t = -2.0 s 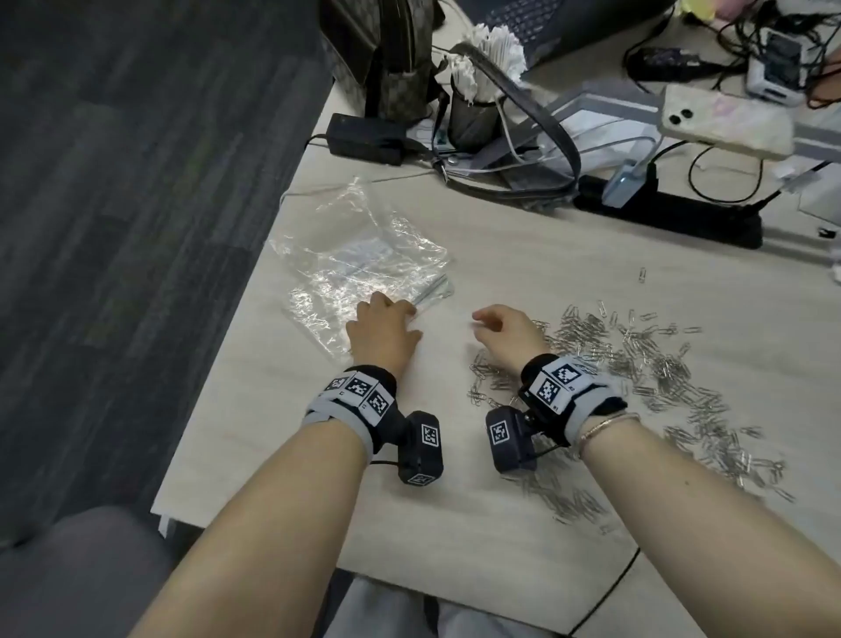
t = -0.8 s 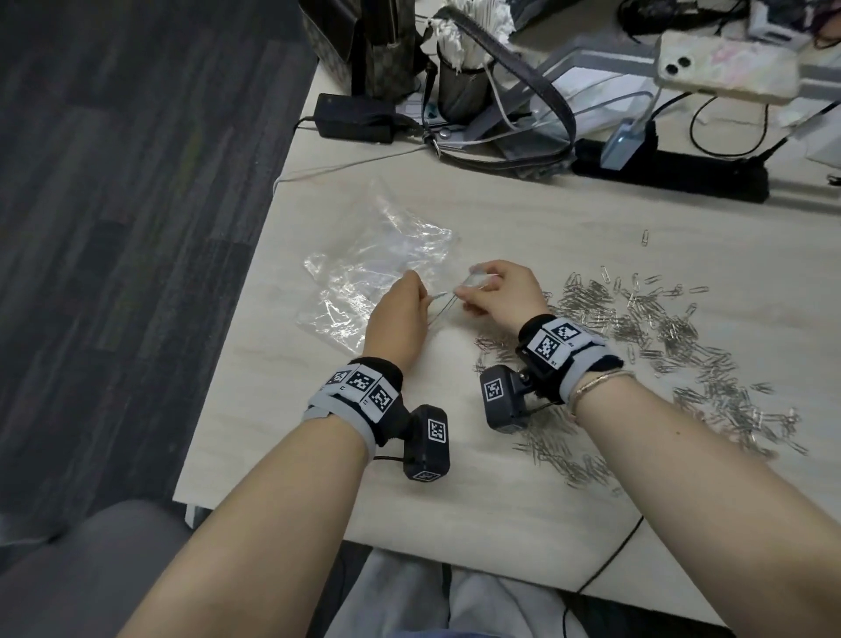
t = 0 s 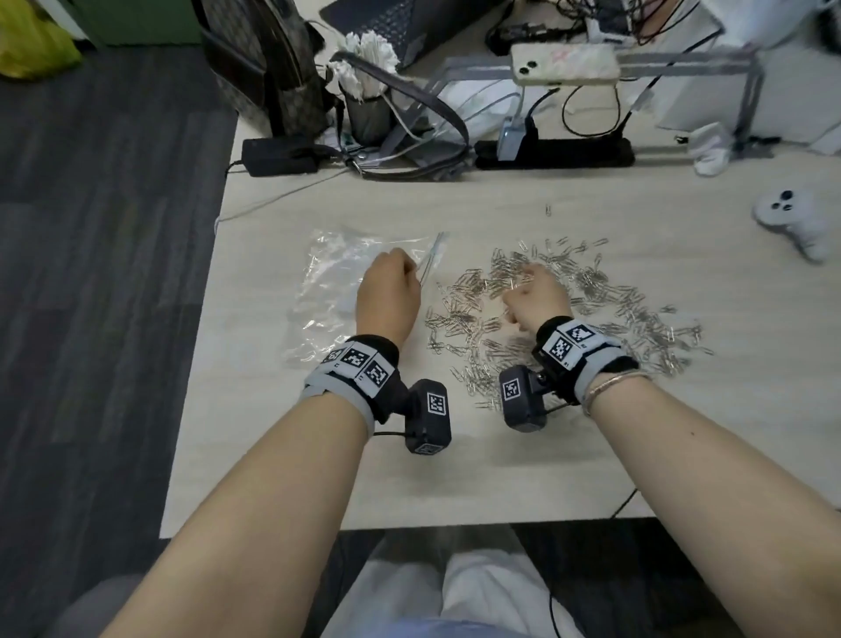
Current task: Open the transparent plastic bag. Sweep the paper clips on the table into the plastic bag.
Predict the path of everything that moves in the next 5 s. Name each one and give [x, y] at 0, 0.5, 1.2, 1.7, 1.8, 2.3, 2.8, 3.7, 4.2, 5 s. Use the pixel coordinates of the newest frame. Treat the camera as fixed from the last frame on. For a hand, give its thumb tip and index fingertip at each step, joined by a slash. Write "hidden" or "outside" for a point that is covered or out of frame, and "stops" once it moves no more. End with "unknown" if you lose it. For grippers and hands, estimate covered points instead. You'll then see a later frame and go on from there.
clear zip bag with blue seal: [381, 263] [512, 226] [693, 293] [777, 318] [786, 317] [834, 293] outside outside outside [713, 605]
left hand: [407, 270]/[410, 271] [522, 225]/[527, 197] [666, 282]/[684, 261] [753, 317]/[772, 279] [753, 335]/[763, 264] [728, 348]/[761, 277] [814, 380]/outside outside [840, 541]/outside [661, 545]/[660, 537]
right hand: [509, 293]/[519, 266] [528, 205]/[525, 176] [754, 279]/[732, 233] [798, 336]/[789, 276] outside/[834, 271] outside outside outside outside [758, 584]/[734, 518]

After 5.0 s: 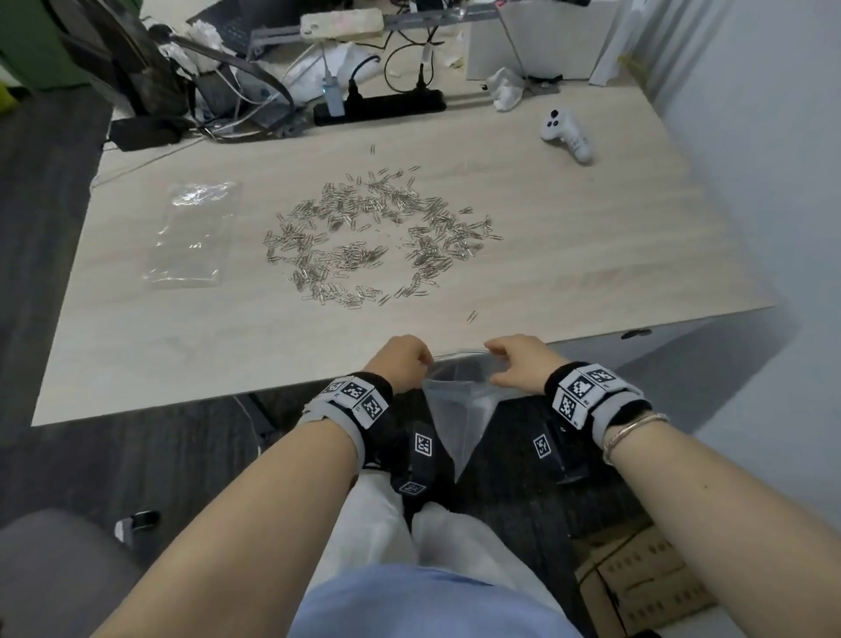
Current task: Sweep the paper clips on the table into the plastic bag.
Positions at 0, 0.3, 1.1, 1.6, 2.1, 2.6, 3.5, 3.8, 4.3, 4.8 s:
clear zip bag with blue seal: [461, 401] [427, 399] [394, 383] [410, 371] [400, 358] [395, 349] [381, 330] stops
pile of metal paper clips: [372, 239] [372, 239] [372, 239] [374, 233] [359, 226] [358, 237] [357, 252] [354, 257] [332, 245] [354, 265]
left hand: [420, 363]/[429, 364] [386, 369]/[394, 370] [364, 347]/[373, 350] [373, 331]/[380, 332] [361, 324]/[366, 325] [354, 319]/[360, 317] [337, 303]/[344, 300] stops
right hand: [491, 378]/[486, 342] [472, 342]/[458, 327] [444, 286]/[431, 262] [470, 234]/[480, 212] [390, 263]/[393, 232] [403, 206]/[406, 182] [387, 171]/[396, 152] [349, 169]/[354, 152] [329, 255]/[313, 239] [387, 180]/[389, 164]

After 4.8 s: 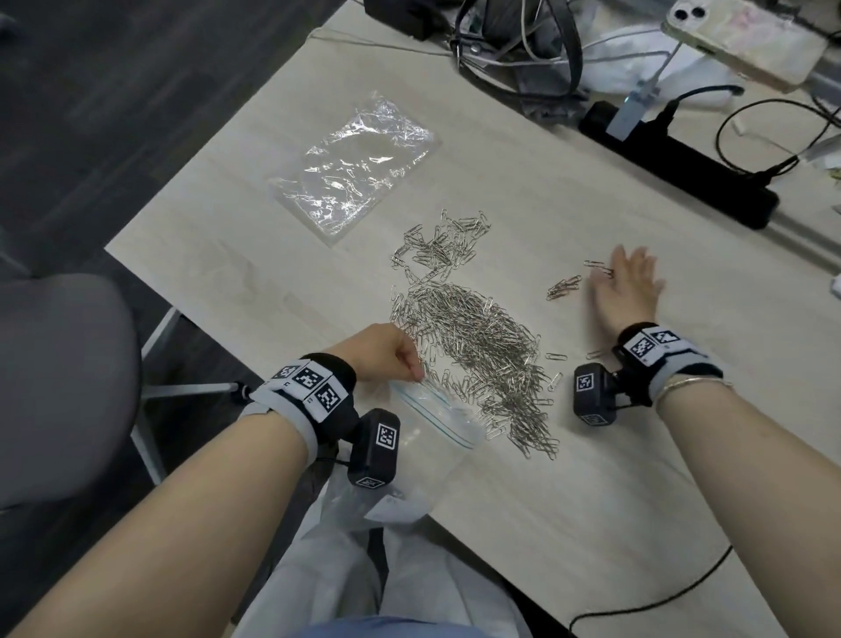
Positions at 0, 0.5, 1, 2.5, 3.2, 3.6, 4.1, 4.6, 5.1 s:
clear zip bag with blue seal: [423, 447] [415, 448] [385, 435] [370, 471] [389, 497] [388, 497] [393, 491] [378, 499] [344, 502]
pile of metal paper clips: [470, 335] [459, 334] [466, 348] [466, 367] [471, 384] [467, 390] [480, 384] [458, 392] [435, 402]
left hand: [415, 377]/[421, 375] [408, 378]/[414, 379] [374, 367]/[386, 369] [350, 399]/[368, 401] [375, 421]/[389, 426] [377, 420]/[390, 424] [387, 420]/[390, 420] [378, 422]/[386, 424] [353, 432]/[364, 441]
right hand: [595, 271]/[618, 248] [469, 314]/[479, 275] [422, 226]/[434, 196] [376, 332]/[374, 293] [466, 317]/[481, 281] [423, 363]/[431, 321] [581, 350]/[613, 327] [465, 349]/[487, 313] [500, 382]/[535, 352]

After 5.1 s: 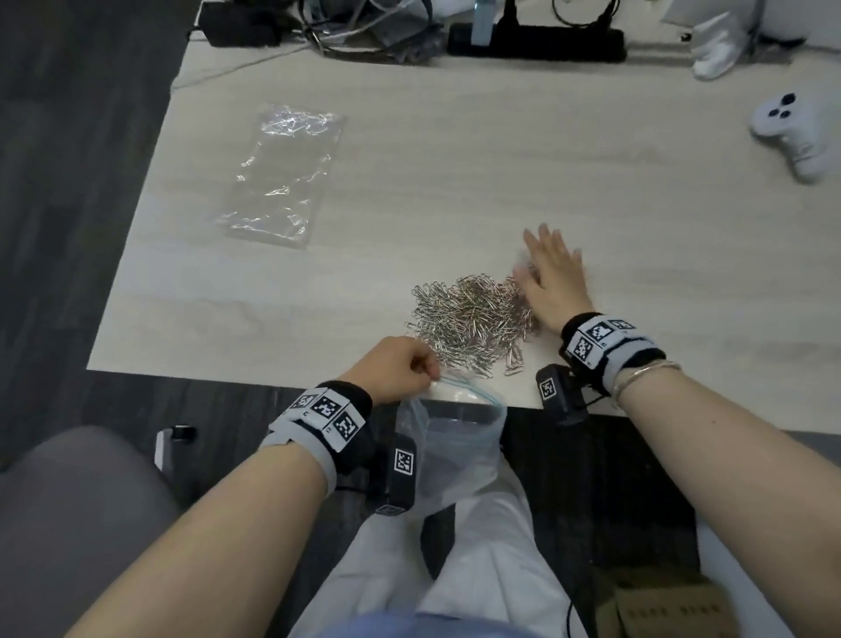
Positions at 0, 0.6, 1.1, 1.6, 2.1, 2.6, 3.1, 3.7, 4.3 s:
clear zip bag with blue seal: [452, 438] [447, 442] [444, 447] [437, 457] [492, 488] [565, 498] [515, 486] [480, 453] [475, 447]
left hand: [423, 379]/[436, 381] [418, 380]/[433, 385] [416, 387]/[430, 392] [416, 403]/[432, 406] [474, 443]/[495, 423] [541, 484]/[573, 477] [474, 456]/[487, 440] [443, 430]/[452, 421] [451, 424]/[447, 401]
right hand: [515, 266]/[527, 231] [477, 306]/[486, 269] [521, 315]/[553, 290] [515, 336]/[545, 309] [514, 430]/[502, 440] [550, 515]/[586, 458] [538, 498]/[530, 446] [513, 468]/[500, 454] [541, 421]/[515, 401]

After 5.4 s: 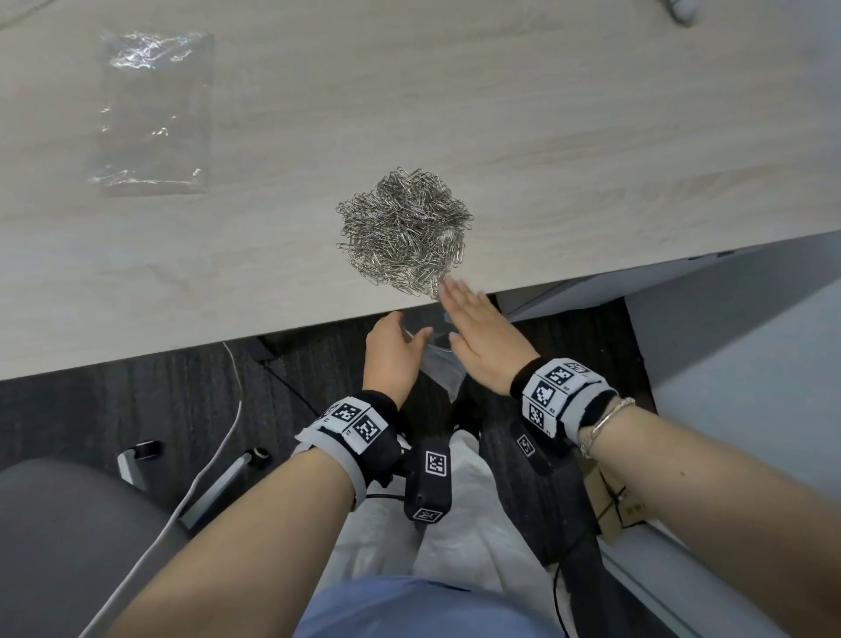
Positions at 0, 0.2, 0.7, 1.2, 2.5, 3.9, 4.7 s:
clear zip bag with blue seal: [438, 353] [441, 353] [436, 349] [435, 351] [414, 362] [402, 365] [407, 356]
left hand: [429, 323]/[409, 318] [432, 325]/[418, 329] [421, 324]/[405, 320] [420, 326]/[407, 316] [400, 330]/[385, 323] [391, 340]/[387, 330] [392, 339]/[375, 319]
right hand: [451, 331]/[443, 284] [453, 340]/[432, 301] [455, 282]/[446, 240] [460, 303]/[451, 255] [421, 347]/[398, 306] [416, 338]/[381, 305] [425, 303]/[404, 254]

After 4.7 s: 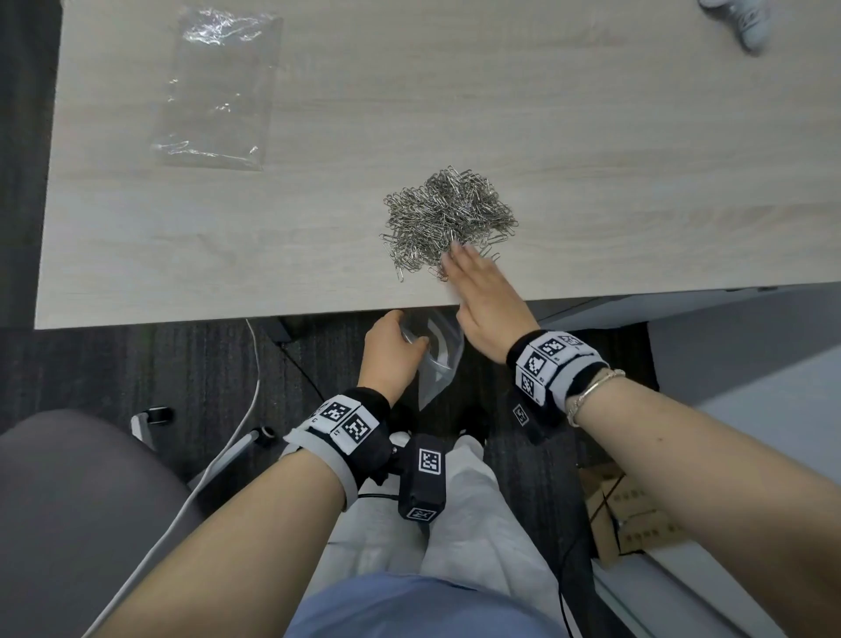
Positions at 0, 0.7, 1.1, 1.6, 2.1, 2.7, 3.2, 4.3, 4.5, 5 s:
clear zip bag with blue seal: [436, 353] [445, 352] [443, 358] [443, 352] [445, 346] [451, 346] [458, 343] [438, 353] [438, 353] [425, 356]
left hand: [425, 334]/[409, 313] [435, 333]/[425, 318] [437, 332]/[431, 327] [431, 339]/[423, 317] [412, 329]/[410, 311] [437, 331]/[424, 316] [450, 330]/[436, 322] [439, 331]/[426, 325] [434, 333]/[430, 323] [428, 331]/[415, 327]
right hand: [462, 302]/[447, 252] [469, 295]/[458, 248] [459, 350]/[428, 309] [460, 344]/[464, 356] [476, 325]/[486, 338] [497, 244]/[494, 199] [492, 290]/[493, 239] [446, 328]/[430, 288] [443, 325]/[422, 286] [426, 327]/[413, 289]

